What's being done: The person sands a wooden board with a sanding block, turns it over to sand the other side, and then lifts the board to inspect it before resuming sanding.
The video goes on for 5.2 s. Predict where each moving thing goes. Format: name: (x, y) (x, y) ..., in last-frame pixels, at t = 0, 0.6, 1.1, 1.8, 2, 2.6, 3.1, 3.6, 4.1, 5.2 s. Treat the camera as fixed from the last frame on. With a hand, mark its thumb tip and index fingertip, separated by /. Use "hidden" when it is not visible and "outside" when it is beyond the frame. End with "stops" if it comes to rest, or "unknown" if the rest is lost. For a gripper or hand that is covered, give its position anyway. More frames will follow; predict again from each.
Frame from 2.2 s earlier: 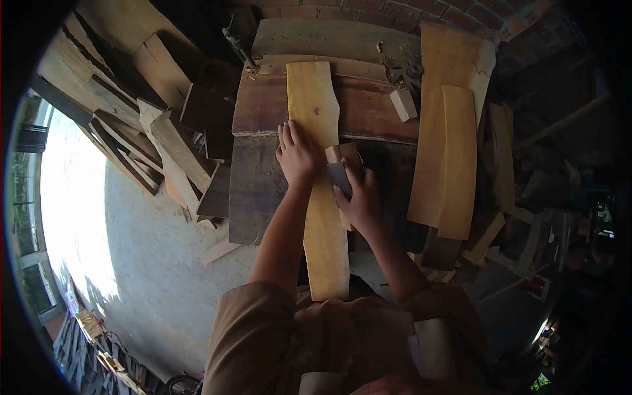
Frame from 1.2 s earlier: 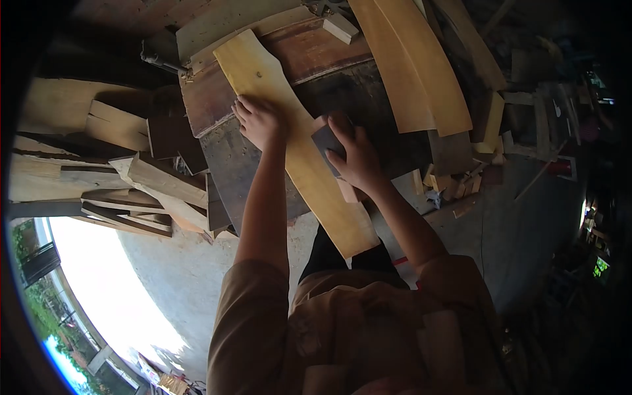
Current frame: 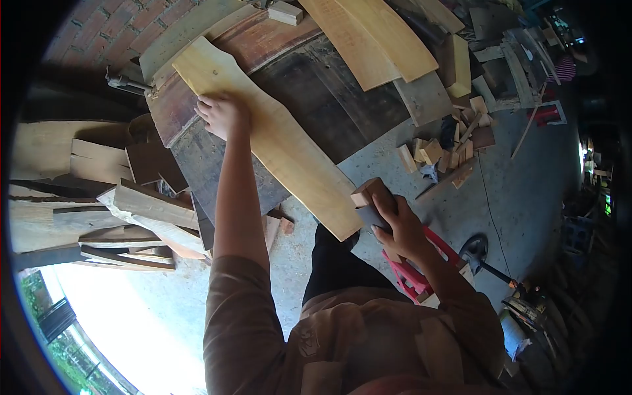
long pale wooden board with wavy edge: (272, 133) (266, 126) (259, 123) (263, 128) (265, 136) (252, 96) (273, 57) (266, 77) (272, 103) (285, 81)
wooden sanding block with dark sandpaper: (381, 212) (337, 160) (346, 177) (340, 106) (339, 107) hidden hidden hidden (354, 97) (354, 97)
left hand: (220, 92)/(199, 98) (220, 95)/(198, 100) (227, 162)/(221, 159) (298, 222)/(319, 207) (285, 235)/(310, 202) (175, 213)/(237, 126) (119, 141)/(228, 63) (164, 153)/(235, 96) (167, 87)/(199, 75) (189, 61)/(216, 60)
right hand: (376, 228)/(374, 195) (332, 170)/(330, 129) (343, 189)/(337, 134) (334, 120)/(328, 73) (332, 114)/(334, 71) (353, 34)/(272, 86) outside/(291, 7) outside/(288, 25) outside/(324, 46) (254, 5)/(240, 24)

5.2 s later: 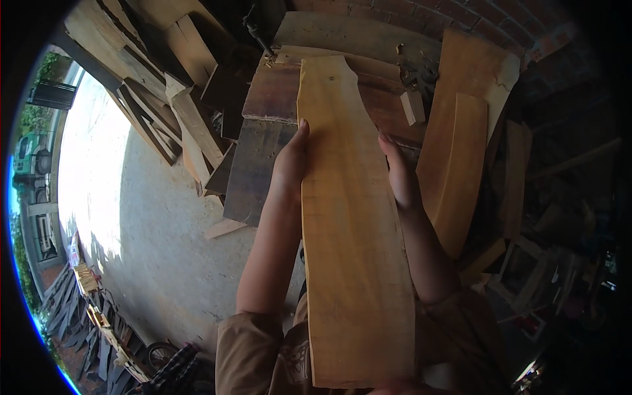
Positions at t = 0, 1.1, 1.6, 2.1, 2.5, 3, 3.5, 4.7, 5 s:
long pale wooden board with wavy edge: (348, 197) (347, 186) (361, 136) (347, 205) (337, 194) (365, 154) (359, 170) (365, 140) (368, 128)
left hand: (304, 117)/(325, 126) (301, 120)/(319, 124) (297, 127)/(323, 107) (304, 271)/(327, 238) (297, 256)/(316, 228) (306, 141)/(321, 130) (322, 128)/(334, 131) (312, 113)/(331, 107) (306, 98)/(321, 92)
right hand: (383, 132)/(365, 120) (397, 154)/(383, 127) (393, 121)/(400, 137) (493, 241)/(486, 235) (483, 234)/(475, 225) (398, 123)/(379, 132) (365, 98)/(357, 108) (370, 84)/(358, 92) (379, 84)/(365, 83)

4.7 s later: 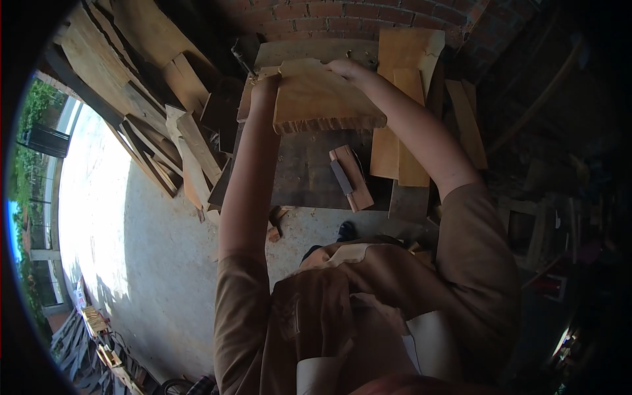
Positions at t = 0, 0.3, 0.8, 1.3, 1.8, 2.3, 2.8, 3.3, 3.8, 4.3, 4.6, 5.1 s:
long pale wooden board with wavy edge: (318, 94) (319, 88) (310, 83) (314, 92) (317, 123) (314, 118) (306, 118) (307, 104) (310, 99) (312, 93) (320, 93) (322, 97)
left hand: (281, 72)/(291, 72) (278, 72)/(287, 71) (273, 68)/(283, 69) (277, 72)/(290, 71) (284, 101)/(295, 102) (283, 103)/(295, 107) (276, 105)/(288, 109) (276, 91)/(287, 93) (279, 90)/(290, 89) (278, 83)/(290, 83) (282, 73)/(295, 74) (286, 69)/(299, 73)
right hand: (316, 65)/(312, 73) (320, 63)/(313, 66) (310, 51)/(311, 65) (314, 57)/(310, 72) (320, 80)/(318, 91) (308, 68)/(307, 82) (302, 80)/(302, 82) (303, 64)/(304, 74) (307, 38)/(301, 58) (316, 39)/(315, 64) (328, 45)/(315, 63) (332, 57)/(319, 72)

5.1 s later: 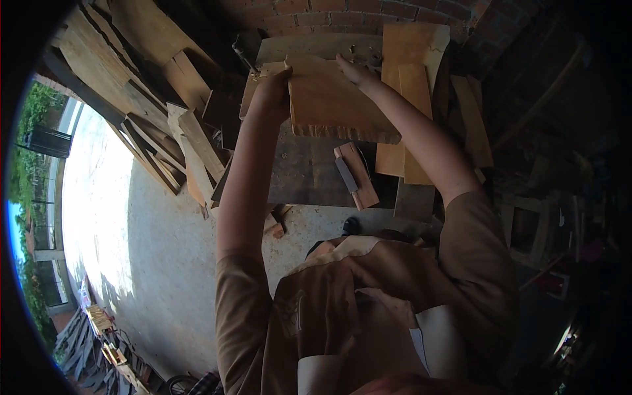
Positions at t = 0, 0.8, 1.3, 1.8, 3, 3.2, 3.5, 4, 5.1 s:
long pale wooden board with wavy edge: (326, 94) (320, 122) (334, 138) (313, 159) (310, 149) stops
wooden sanding block with dark sandpaper: (354, 175) (354, 175) (354, 175) (354, 175) (336, 183) (311, 207) (308, 214) (300, 110) (289, 92)
left hand: (289, 66)/(302, 70) (318, 138)/(312, 136) (326, 163)/(309, 154) (305, 192)/(298, 203) (314, 216)/(299, 192) (336, 248)/(305, 209) (342, 252)/(306, 219) (334, 152)/(297, 130) (318, 134)/(282, 117)
right hand: (336, 53)/(322, 68) (306, 118)/(331, 136) (333, 130)/(338, 137) (318, 153)/(314, 157) (339, 182)/(344, 142) (313, 204)/(325, 165) (309, 213)/(319, 179) (302, 123)/(312, 94) (288, 108)/(294, 83)

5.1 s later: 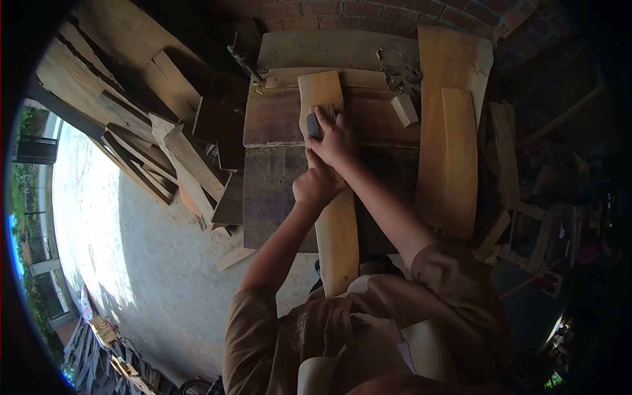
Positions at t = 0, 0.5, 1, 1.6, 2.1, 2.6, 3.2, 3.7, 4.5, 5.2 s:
wooden sanding block with dark sandpaper: (323, 136) (321, 222) (308, 122) (329, 269) (321, 87) (335, 256) (340, 74) (348, 229) (326, 247) (312, 142)
left hand: (350, 179)/(303, 152) (340, 247)/(300, 222) (331, 173)/(294, 154) (355, 291)/(313, 260) (342, 127)/(307, 118) (350, 287)/(318, 263) (354, 107)/(323, 101) (363, 263)/(327, 233) (351, 277)/(310, 251) (339, 171)/(305, 166)
right hand: (310, 139)/(317, 106) (307, 211)/(315, 177) (297, 134)/(305, 102) (321, 259)/(329, 229) (306, 95)/(319, 67) (325, 254)/(336, 224) (322, 80)/(333, 54) (334, 222)/(347, 191) (316, 245)/(321, 216) (301, 142)/(306, 112)

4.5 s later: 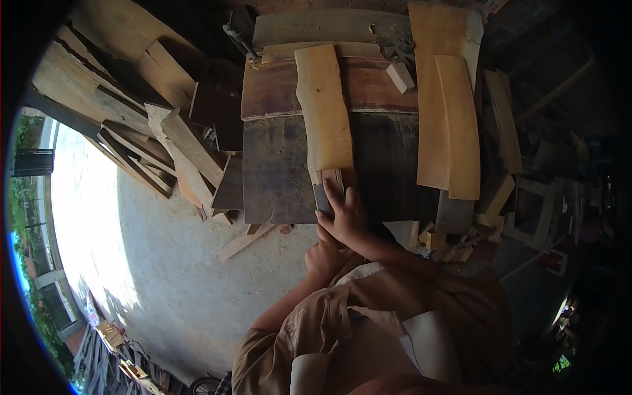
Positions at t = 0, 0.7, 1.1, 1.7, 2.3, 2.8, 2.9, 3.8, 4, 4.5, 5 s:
wooden sanding block with dark sandpaper: (332, 203) (308, 100) (331, 162) (330, 146) (328, 39) (342, 220) (338, 197) (336, 182) (319, 78) (345, 191) (327, 35)
left hand: (359, 246)/(315, 221) (339, 134)/(305, 132) (357, 207)/(318, 192) (360, 191)/(321, 179) (348, 63)/(316, 60) (365, 260)/(323, 236) (362, 243)/(319, 219) (356, 231)/(317, 204) (345, 118)/(308, 108) (367, 239)/(327, 215) (352, 60)/(318, 57)
right hand: (320, 212)/(324, 179) (299, 109)/(304, 80) (320, 171)/(325, 139) (319, 156)/(322, 125) (314, 42)/(324, 23) (331, 230)/(339, 198) (326, 208)/(330, 174) (325, 192)/(332, 158) (308, 86)/(314, 59) (332, 199)/(339, 165) (315, 41)/(322, 20)

